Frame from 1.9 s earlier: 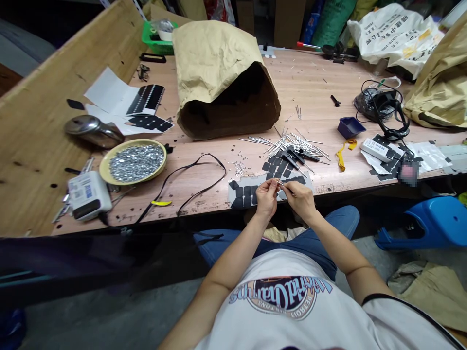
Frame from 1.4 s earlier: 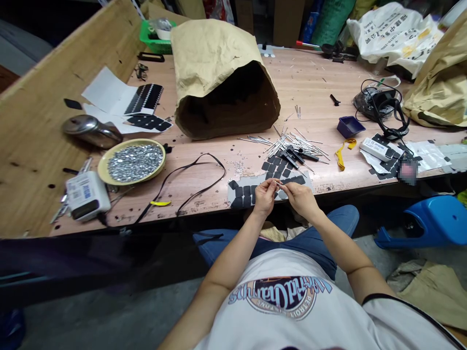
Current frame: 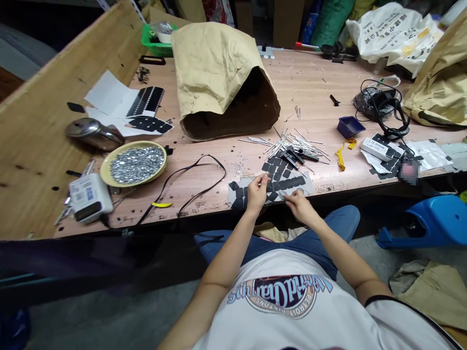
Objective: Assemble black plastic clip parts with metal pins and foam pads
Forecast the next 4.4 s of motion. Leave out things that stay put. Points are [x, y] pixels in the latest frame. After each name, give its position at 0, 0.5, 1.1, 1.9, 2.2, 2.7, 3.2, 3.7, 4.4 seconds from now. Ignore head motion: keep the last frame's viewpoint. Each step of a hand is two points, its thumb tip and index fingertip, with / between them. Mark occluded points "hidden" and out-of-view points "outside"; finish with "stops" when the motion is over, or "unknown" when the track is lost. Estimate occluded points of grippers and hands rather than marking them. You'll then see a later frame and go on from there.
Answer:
black plastic clip: [290, 160] [290, 160] [290, 160] [284, 171] [276, 178] [277, 180] [288, 194] [303, 189] [282, 203]
left hand: [266, 175]/[268, 175] [264, 175]/[266, 175] [257, 176]/[259, 175] [251, 164]/[250, 165] [263, 170]/[254, 165] [266, 173]/[254, 164] [276, 182]/[270, 170] [268, 177]/[263, 166] [260, 174]/[258, 169]
right hand: [293, 198]/[288, 194] [293, 194]/[288, 192] [300, 176]/[291, 175] [281, 173]/[272, 169] [271, 177]/[271, 179] [273, 179]/[274, 182] [282, 191]/[278, 192] [300, 189]/[296, 193] [284, 204]/[280, 207]

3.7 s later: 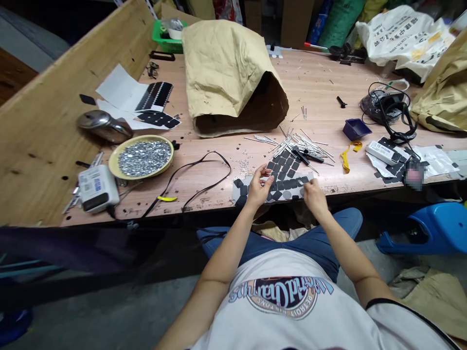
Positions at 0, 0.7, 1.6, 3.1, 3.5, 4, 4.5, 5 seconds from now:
black plastic clip: [306, 191] [285, 203] hidden hidden hidden hidden hidden hidden
black plastic clip: [301, 157] [301, 157] [294, 152] [288, 188] [298, 195] [329, 191] [325, 191] [299, 189]
left hand: [272, 177]/[267, 166] [264, 174]/[262, 168] [247, 162]/[250, 162] [276, 178]/[270, 166] [270, 175]/[266, 168] [300, 164]/[300, 162] [299, 162]/[297, 162] [286, 177]/[277, 174]
right hand: [303, 190]/[298, 194] [286, 204]/[282, 207] [298, 168]/[295, 172] [284, 188]/[279, 184] [297, 193]/[292, 192] [324, 188]/[320, 185] [319, 187]/[314, 184] [292, 188]/[287, 187]

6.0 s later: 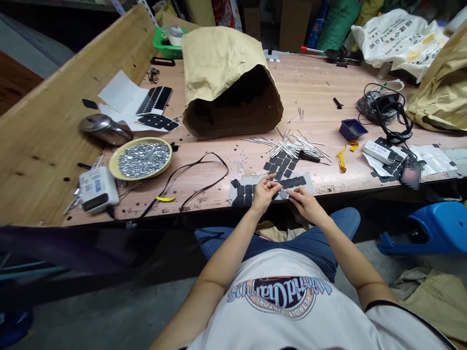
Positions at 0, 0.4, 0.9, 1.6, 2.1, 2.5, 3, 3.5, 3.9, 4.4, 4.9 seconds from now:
black plastic clip: [310, 157] [310, 157] [310, 157] [310, 157] [309, 164] [318, 163] [286, 180] [285, 183] [283, 185] [285, 194] [301, 189]
left hand: [282, 185]/[276, 176] [273, 178]/[268, 171] [265, 175]/[262, 171] [247, 164]/[248, 162] [238, 159]/[241, 158] [249, 160]/[252, 160] [272, 172]/[264, 168] [273, 174]/[264, 168] [274, 176]/[263, 168] [276, 178]/[269, 168] [263, 172]/[260, 165]
right hand: [291, 197]/[284, 190] [300, 195]/[293, 189] [295, 194]/[288, 191] [281, 210]/[276, 206] [316, 157]/[322, 155] [315, 162]/[313, 156] [282, 182]/[280, 182] [282, 182]/[282, 185] [279, 183]/[280, 190] [281, 190]/[274, 185] [296, 192]/[291, 188]

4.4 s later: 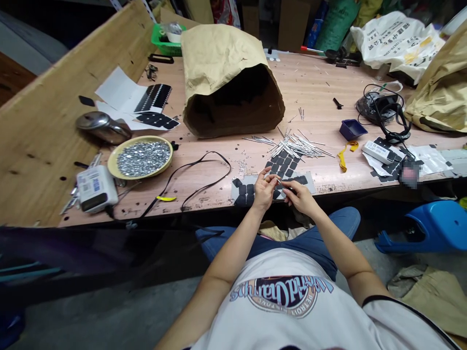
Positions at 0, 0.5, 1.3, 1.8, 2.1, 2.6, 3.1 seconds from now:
black plastic clip: [287, 193] [302, 188] [287, 196] [276, 195] hidden hidden hidden
left hand: [278, 178]/[271, 168] [265, 172]/[261, 165] [265, 171]/[263, 168] [277, 181]/[276, 185] [261, 177]/[260, 179] [216, 162]/[217, 162] [201, 99]/[197, 99]
right hand: [283, 189]/[276, 185] [297, 192]/[292, 188] [283, 195]/[278, 193] [278, 206]/[271, 201] [306, 168]/[302, 167] [271, 151]/[269, 148] [261, 140]/[258, 133]

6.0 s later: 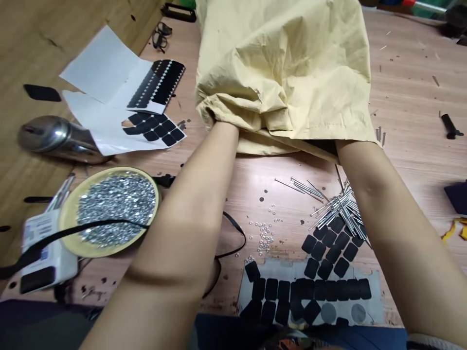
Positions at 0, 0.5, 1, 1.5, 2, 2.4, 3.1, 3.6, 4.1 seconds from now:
large brown paper sack: [289, 66] [291, 72] [294, 79] [286, 111] stops
bunch of black plastic clips: hidden hidden hidden hidden [294, 242] [285, 248] [263, 267] [271, 261] [285, 261]

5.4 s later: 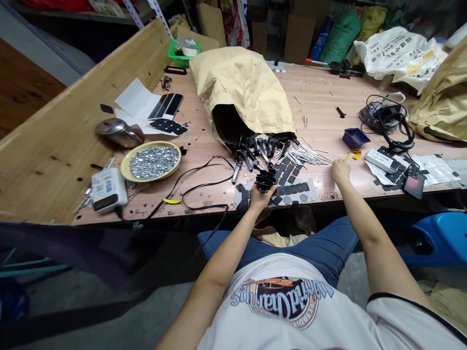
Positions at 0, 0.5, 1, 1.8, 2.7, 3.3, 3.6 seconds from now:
bunch of black plastic clips: [266, 180] [271, 186] [272, 195] [276, 200] [281, 201] [279, 198] [275, 190]
thin metal pin: hidden [316, 152] [301, 173] [290, 186] [293, 190] [312, 149] hidden
left hand: [275, 186]/[269, 184] [276, 189]/[271, 187] [276, 193]/[274, 187] [278, 196]/[277, 191] [281, 197]/[282, 191] [282, 197]/[280, 189] [280, 190]/[277, 184]

